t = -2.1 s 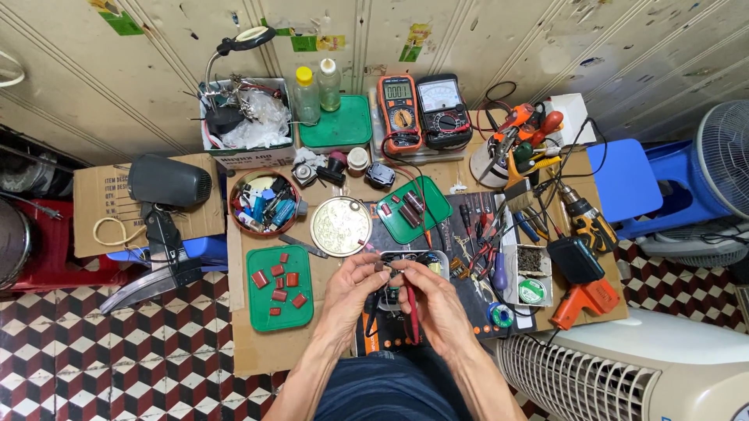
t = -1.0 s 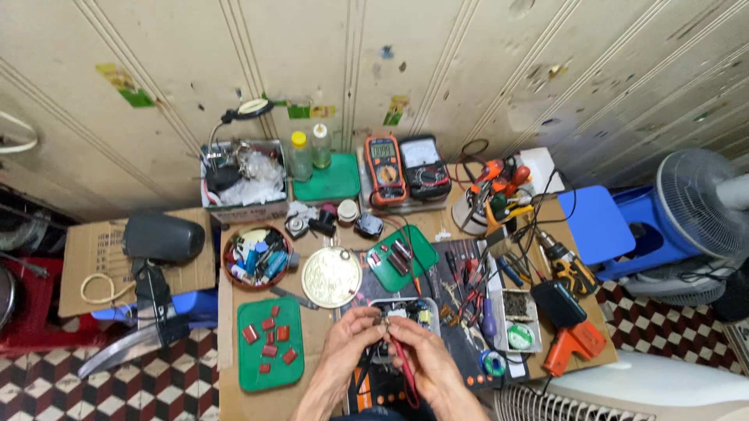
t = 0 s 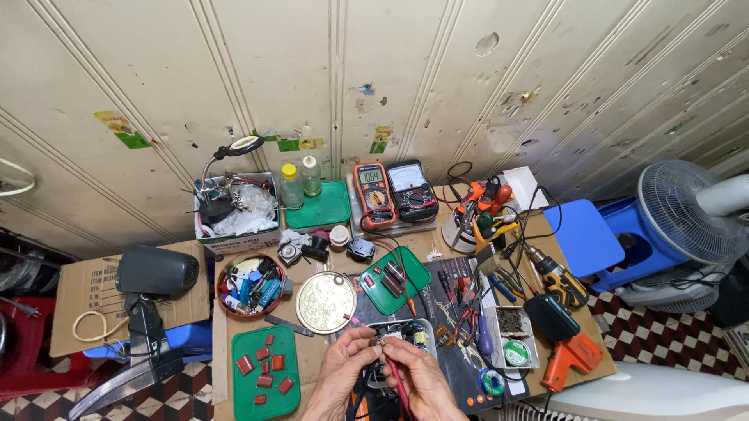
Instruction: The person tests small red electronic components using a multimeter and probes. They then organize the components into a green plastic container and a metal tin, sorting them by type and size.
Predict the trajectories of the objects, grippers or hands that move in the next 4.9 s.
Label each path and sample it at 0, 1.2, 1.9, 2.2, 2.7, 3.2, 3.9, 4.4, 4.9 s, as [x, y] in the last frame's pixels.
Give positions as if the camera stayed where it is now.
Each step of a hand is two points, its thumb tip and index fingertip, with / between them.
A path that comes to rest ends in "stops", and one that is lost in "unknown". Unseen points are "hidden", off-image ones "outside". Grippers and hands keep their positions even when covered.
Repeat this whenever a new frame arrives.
red multimeter probe: [396, 375] [397, 376] [397, 376] [397, 376] [397, 377] [398, 377] [398, 378] [398, 379] [401, 331]
black multimeter probe: [362, 381] [365, 381] [365, 380] [364, 380] [365, 381] [366, 382] [364, 383] [364, 383] [348, 387]
small red capacitor: [378, 341] [382, 343] [382, 342] [382, 342] [382, 343] [383, 343] [383, 344] [383, 345] [383, 303]
left hand: [377, 350]/[374, 334] [379, 350]/[377, 335] [380, 350]/[377, 336] [380, 351]/[378, 336] [380, 351]/[378, 336] [381, 351]/[378, 337] [379, 353]/[376, 341] [380, 351]/[377, 340] [342, 359]/[347, 357]
right hand: [391, 348]/[383, 341] [393, 348]/[386, 342] [394, 350]/[387, 343] [394, 350]/[386, 342] [394, 350]/[386, 343] [394, 350]/[387, 344] [393, 350]/[386, 344] [393, 349]/[386, 344] [393, 305]/[389, 302]

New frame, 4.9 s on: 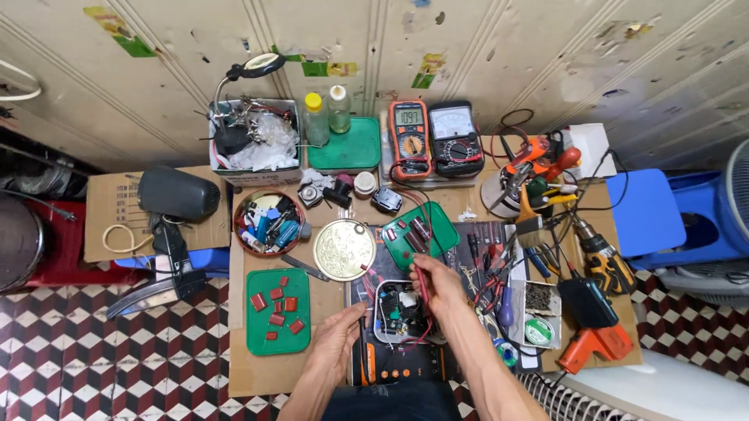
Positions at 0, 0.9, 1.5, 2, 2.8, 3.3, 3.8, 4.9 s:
red multimeter probe: [423, 287] [407, 325] [420, 328] [427, 349] [431, 348] [438, 341] [437, 340] [425, 334]
black multimeter probe: [362, 333] [366, 331] [353, 279] [363, 313] [365, 327] [386, 333] [387, 332] [376, 310]
small red capacitor: [364, 267] [346, 266] [371, 272] [401, 310] [403, 311] [417, 307] [415, 314] [404, 311]
left hand: [359, 306]/[364, 303] [359, 271]/[347, 268] [375, 273]/[372, 272] [397, 307]/[395, 301] [370, 293]/[382, 289] [396, 305]/[404, 299] [406, 310]/[409, 306] [394, 305]/[398, 306]
right hand: [418, 259]/[413, 255] [406, 301]/[395, 302] [414, 298]/[404, 291] [414, 314]/[404, 300] [423, 315]/[414, 299] [430, 312]/[423, 302] [425, 317]/[418, 309] [414, 312]/[406, 305]

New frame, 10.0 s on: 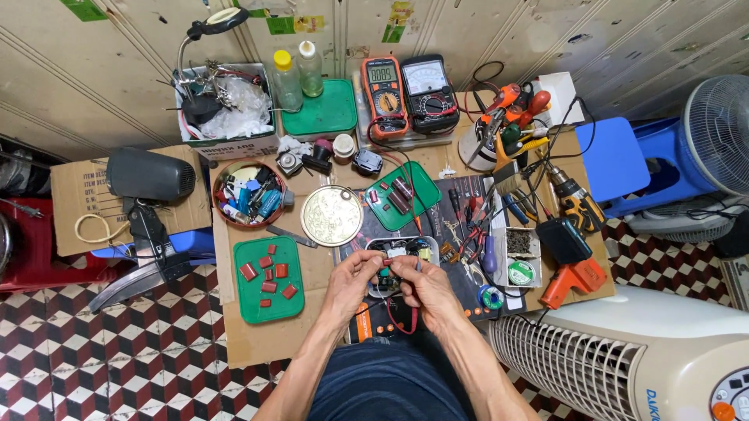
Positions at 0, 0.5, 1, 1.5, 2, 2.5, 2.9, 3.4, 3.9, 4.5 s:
red multimeter probe: [415, 287] [418, 288] [435, 293] [413, 279] [652, 157] hidden hidden hidden hidden hidden
black multimeter probe: [359, 269] [364, 267] [414, 279] [397, 267] [656, 154] hidden hidden hidden hidden hidden
small red capacitor: [387, 261] [392, 262] [384, 208] [387, 207] [387, 207] [387, 207] [387, 207] [387, 207] [387, 207] hidden
clear plastic box of black components: [403, 265] [403, 265] [403, 265] [403, 265] [403, 265] [403, 265] [411, 264] [401, 266] [392, 256] [394, 253]
left hand: [379, 261]/[385, 258] [385, 259]/[386, 258] [383, 211]/[384, 212] [380, 223]/[392, 230] [360, 275]/[358, 273] [383, 277]/[375, 281] [385, 281]/[383, 282] [364, 229]/[366, 224] [300, 92]/[263, 67] [293, 89]/[268, 73]
right hand: [397, 264]/[394, 264] [401, 265]/[394, 266] [422, 269]/[409, 274] [404, 276]/[396, 263] [600, 157]/[594, 151] [442, 266]/[439, 249] [404, 268]/[401, 253] [409, 272]/[411, 260] [382, 238]/[383, 233] [302, 77]/[303, 43]

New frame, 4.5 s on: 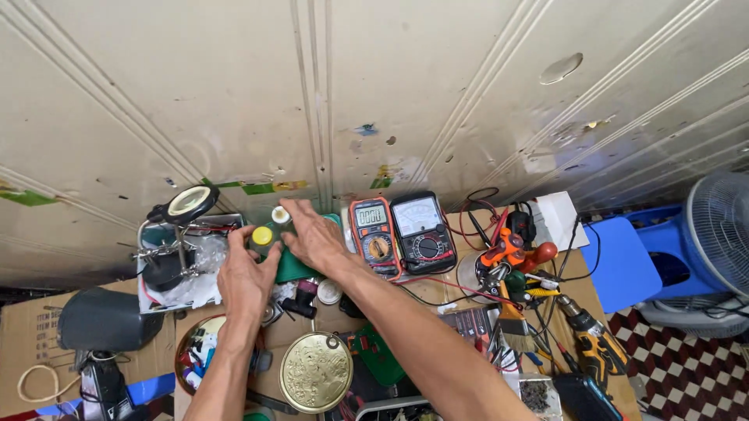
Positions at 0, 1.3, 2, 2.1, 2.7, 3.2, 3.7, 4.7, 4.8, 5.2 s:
clear bottle with yellow cap: [262, 242] [398, 303] [445, 281] [449, 282] [445, 286] stops
clear bottle with white cap: [284, 221] [456, 285] [464, 286] stops
green plastic lid: [304, 255] [304, 255] [304, 255] [304, 255] [304, 255] [299, 246] [300, 243] outside outside outside
clear plastic box with heatsink and wired parts: hidden hidden hidden hidden [299, 277] [304, 268] [302, 264] outside outside outside
clear plastic box of black components: [396, 413] [396, 413] [396, 413] [396, 413] [396, 413] outside outside outside [406, 418] [409, 404]
left hand: [279, 248]/[250, 232] [408, 317]/[382, 291] [454, 291]/[442, 267] [455, 294]/[441, 266] [295, 277]/[296, 277] [295, 264]/[296, 272] [291, 266]/[290, 272] outside outside outside
right hand: [288, 237]/[289, 199] [454, 299]/[464, 284] [460, 294]/[477, 277] [462, 301]/[487, 281] [411, 361]/[427, 326] [418, 406]/[419, 379] [447, 416]/[447, 395] outside outside outside

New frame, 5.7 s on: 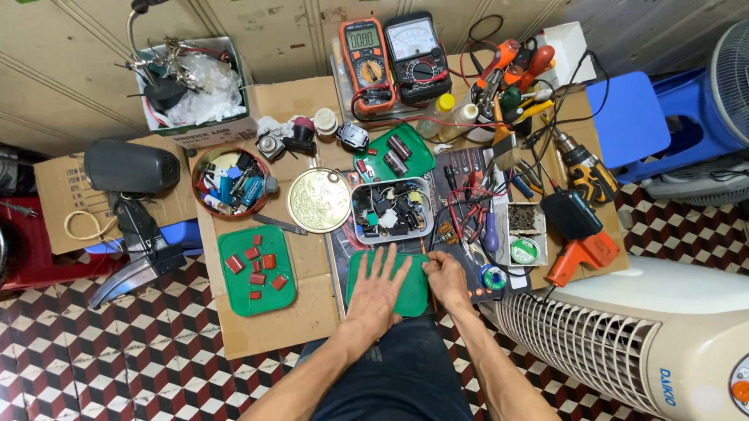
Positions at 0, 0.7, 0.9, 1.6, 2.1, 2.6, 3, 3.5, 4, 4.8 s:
green plastic lid: [387, 283] [393, 279] [390, 282] [394, 281] [429, 249] [457, 175] stops
small clear plastic bag: hidden hidden hidden hidden [371, 296] [380, 293] [369, 289] [329, 278] [330, 283] [342, 293]
small part with red wires: hidden hidden hidden hidden [374, 264] [374, 264] [374, 264] [391, 268] [405, 267] [425, 278]
left hand: [401, 315]/[406, 264] [399, 317]/[432, 261] [396, 321]/[427, 266] [366, 290]/[348, 268] [326, 264]/[330, 257] [370, 300]/[367, 277] [353, 294]/[348, 294] [325, 285]/[326, 267] [336, 282]/[314, 255] [381, 288]/[372, 279]
right hand: [428, 263]/[430, 257] [456, 267]/[436, 269] [444, 272]/[431, 273] [423, 284]/[425, 292] [469, 253]/[462, 250] [432, 279]/[432, 270] [392, 289]/[394, 272] [400, 281]/[406, 280] [417, 281]/[423, 283] [431, 292]/[432, 277]

